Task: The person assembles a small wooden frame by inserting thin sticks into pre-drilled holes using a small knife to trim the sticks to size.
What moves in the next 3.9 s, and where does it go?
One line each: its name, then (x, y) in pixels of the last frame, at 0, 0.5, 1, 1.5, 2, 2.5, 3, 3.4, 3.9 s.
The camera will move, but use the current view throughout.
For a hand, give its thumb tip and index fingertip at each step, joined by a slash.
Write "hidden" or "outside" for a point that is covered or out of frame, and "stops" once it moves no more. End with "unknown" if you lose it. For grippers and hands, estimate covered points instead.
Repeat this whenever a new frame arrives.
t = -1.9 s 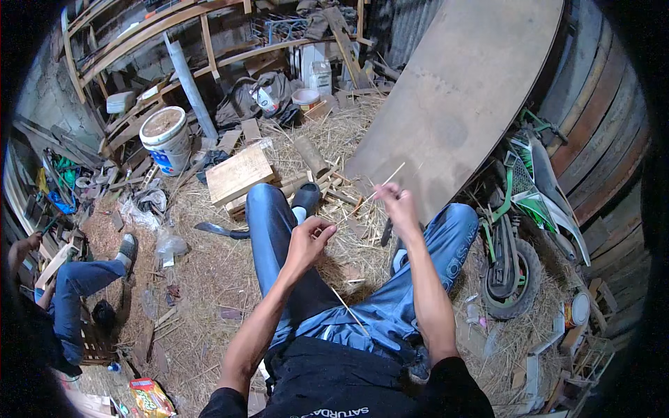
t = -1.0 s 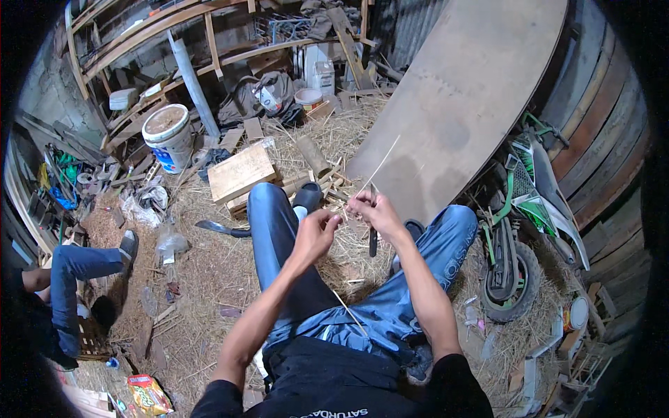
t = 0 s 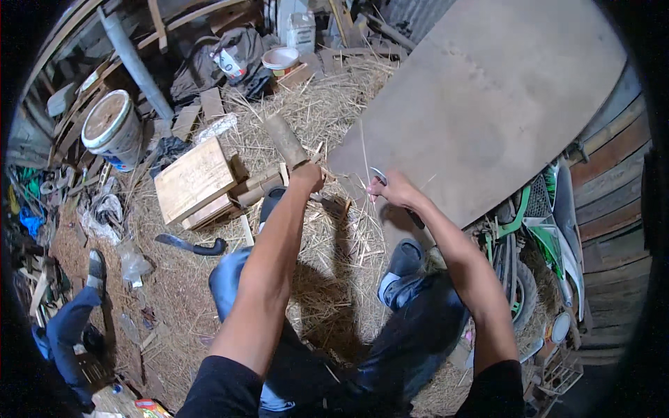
small dark-handled knife: (398, 196) (407, 213) (409, 191) (443, 189) (460, 207) (435, 202) (425, 199) (431, 220) (438, 205)
long thin bamboo stick: (367, 172) (384, 175) (392, 159) (467, 128) (485, 144) (451, 144) (454, 144) (448, 151) (478, 138)
small wooden frame with stick bars: (332, 204) (328, 202) (365, 195) (392, 160) (405, 146) (377, 174) (406, 169) (398, 180) (394, 162)
left hand: (315, 182)/(313, 180) (345, 216)/(339, 205) (356, 200)/(352, 189) (359, 131)/(372, 133) (345, 115)/(357, 114) (348, 159)/(348, 169) (396, 190)/(388, 163) (392, 165)/(392, 155) (386, 161)/(385, 148)
right hand: (371, 187)/(374, 192) (393, 210)/(396, 208) (392, 186)/(396, 182) (450, 129)/(442, 135) (458, 164)/(451, 170) (432, 150)/(420, 156) (422, 148)/(411, 153) (434, 155)/(422, 159) (446, 142)/(436, 144)

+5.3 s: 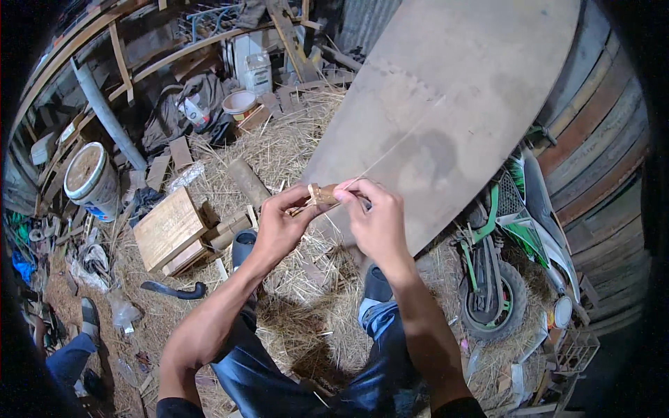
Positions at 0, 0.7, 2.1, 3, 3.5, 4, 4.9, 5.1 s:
small dark-handled knife: hidden (352, 250) hidden hidden (372, 261) (373, 264) (373, 262) hidden
long thin bamboo stick: (376, 162) (220, 100) (253, 79) (246, 115) (257, 109) (273, 106) (245, 122) (247, 114)
small wooden frame with stick bars: (326, 204) (292, 170) (339, 144) (330, 151) stops
left hand: (321, 208)/(321, 193) (255, 149)/(262, 152) (349, 199)/(349, 200) (359, 209)/(353, 209) (359, 211)/(355, 212) (361, 208)/(359, 208) stops
right hand: (341, 192)/(342, 190) (319, 210)/(323, 212) (362, 223)/(368, 198) (372, 227)/(378, 198) (369, 228)/(374, 201) (371, 224)/(373, 204) (370, 223)/(382, 190) (371, 221)/(383, 189)

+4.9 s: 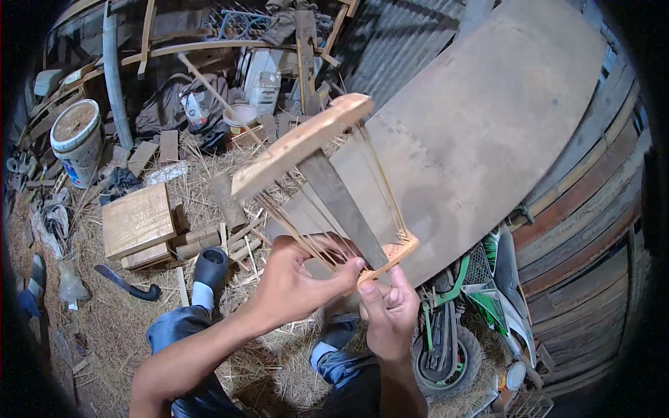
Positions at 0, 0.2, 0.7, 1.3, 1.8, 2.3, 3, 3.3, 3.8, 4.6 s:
small dark-handled knife: (355, 316) hidden hidden hidden hidden hidden hidden hidden (359, 311) (362, 298)
long thin bamboo stick: (263, 146) (269, 140) (279, 134) (279, 136) (276, 148) (285, 150) (301, 182) (309, 177) (310, 185) (322, 193)
small wooden frame with stick bars: (339, 202) (343, 199) (341, 197) (340, 196) (334, 198) (337, 198) (336, 201) (341, 201) (333, 197) (333, 189)
left hand: (358, 263)/(351, 262) (359, 266)/(353, 262) (360, 261)/(354, 259) (359, 261)/(354, 260) (357, 256)/(349, 257) (352, 245)/(348, 246) (351, 251)/(347, 251) (359, 259)/(354, 254) (342, 238)/(341, 237) (327, 209)/(324, 210)
right hand: (363, 279)/(375, 249) (365, 278)/(377, 247) (365, 278)/(374, 249) (363, 281)/(370, 252) (364, 279)/(374, 249) (362, 274)/(372, 245) (359, 274)/(370, 247) (359, 276)/(371, 250) (353, 271)/(362, 249) (358, 252)/(365, 232)

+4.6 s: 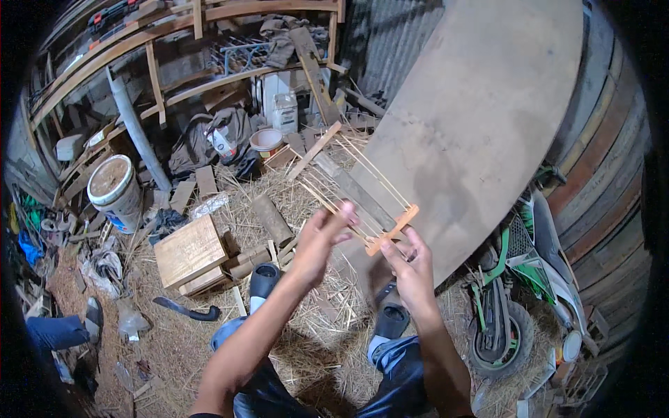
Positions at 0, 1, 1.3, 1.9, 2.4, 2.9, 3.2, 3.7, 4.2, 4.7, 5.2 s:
small dark-handled knife: (395, 282) (394, 253) (393, 265) (389, 238) (383, 230) (378, 247) (378, 248) (373, 246) (373, 245) (379, 242) (384, 256)
small wooden frame with stick bars: (353, 191) (323, 233) (319, 225) (315, 219) (320, 218) (342, 231) (340, 233) (339, 234) (338, 233) (338, 238) (337, 239)
left hand: (349, 209)/(351, 211) (326, 239)/(319, 222) (327, 222)/(323, 210) (308, 194)/(318, 194) (326, 206)/(321, 197) (346, 241)/(344, 225) (343, 243)/(343, 227) (346, 246)/(345, 233) (348, 244)/(348, 231) (353, 246)/(356, 230) (354, 247)/(354, 234)
right hand: (384, 241)/(390, 224) (393, 236)/(390, 220) (392, 232)/(385, 234) (385, 231)/(378, 227) (378, 236)/(375, 216) (377, 248)/(372, 223) (376, 249)/(369, 229) (368, 251)/(361, 232) (369, 246)/(364, 227) (376, 232)/(376, 227) (375, 236)/(377, 233)

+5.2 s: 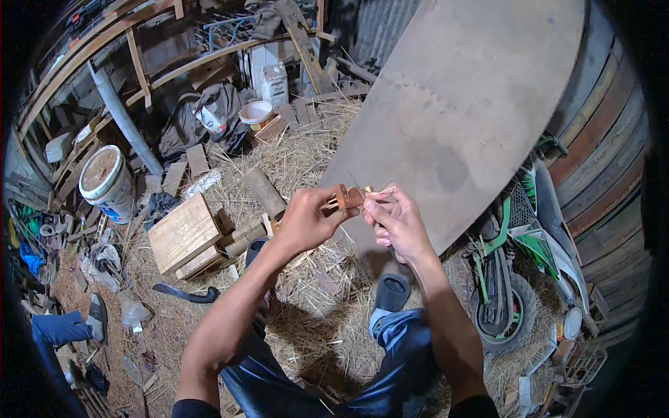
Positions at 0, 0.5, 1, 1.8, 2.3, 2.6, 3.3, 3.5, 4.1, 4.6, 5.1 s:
small dark-handled knife: (380, 225) (397, 210) (383, 219) (386, 228) (388, 226) (394, 221) (417, 212) (417, 213) (422, 217) (417, 230) (395, 234)
long thin bamboo stick: hidden (356, 176) (359, 196) (367, 204) (370, 206) (372, 199) (368, 202) (369, 202) (368, 203) (351, 201) (334, 199)
small wooden frame with stick bars: (329, 207) (331, 193) (332, 204) (334, 210) (334, 213) (333, 223) (327, 215) (328, 215) (327, 211) (331, 198) (320, 191)
left hand: (348, 215)/(347, 201) (343, 199)/(335, 185) (342, 211)/(341, 194) (352, 222)/(350, 206) (360, 221)/(358, 203) (356, 220)/(354, 209) (347, 220)/(350, 210) (349, 219)/(350, 207) (349, 216)/(349, 205) (319, 164)/(325, 161) (286, 157)/(304, 154)
right hand: (370, 203)/(372, 198) (395, 192)/(387, 187) (373, 212)/(375, 215) (366, 219)/(383, 228) (375, 218)/(386, 224) (382, 209)/(392, 218) (397, 198)/(398, 199) (396, 201)/(398, 203) (402, 196)/(400, 200) (397, 204)/(395, 204) (376, 207)/(367, 210)

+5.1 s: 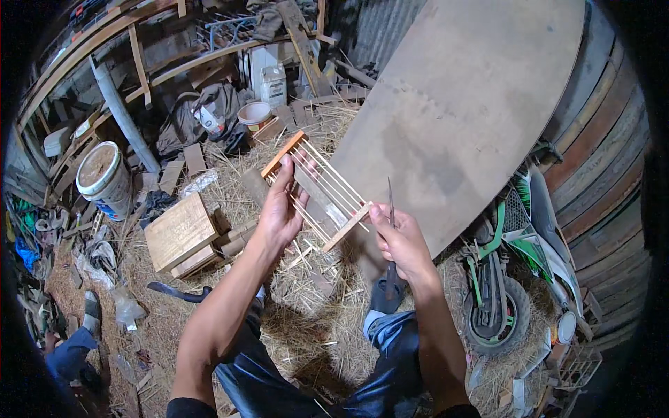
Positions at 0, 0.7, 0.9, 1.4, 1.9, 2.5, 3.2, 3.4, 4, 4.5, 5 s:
small dark-handled knife: (392, 235) (402, 219) (398, 221) (398, 204) (353, 218) (355, 217) (360, 214) (371, 226) (375, 215) (368, 224) (366, 225)
small wooden frame with stick bars: (319, 192) (354, 245) (355, 248) (336, 217) (332, 205) (334, 209) (333, 204) (327, 201) (335, 207) (331, 218) (339, 224)
left hand: (286, 158)/(304, 156) (353, 251)/(350, 211) (356, 263)/(355, 237) (349, 228)/(347, 206) (338, 214)/(343, 197) (336, 216)/(346, 198) (332, 219)/(345, 194) (337, 217)/(348, 190) (348, 218)/(350, 204) (345, 230)/(344, 219) (354, 236)/(356, 222)
right hand: (374, 209)/(365, 211) (384, 219)/(379, 218) (381, 218)/(376, 211) (391, 200)/(386, 185) (357, 227)/(354, 199) (357, 227)/(351, 203) (361, 218)/(358, 206) (361, 216)/(362, 208) (378, 214)/(372, 207) (373, 225)/(372, 232) (367, 226)/(367, 239)

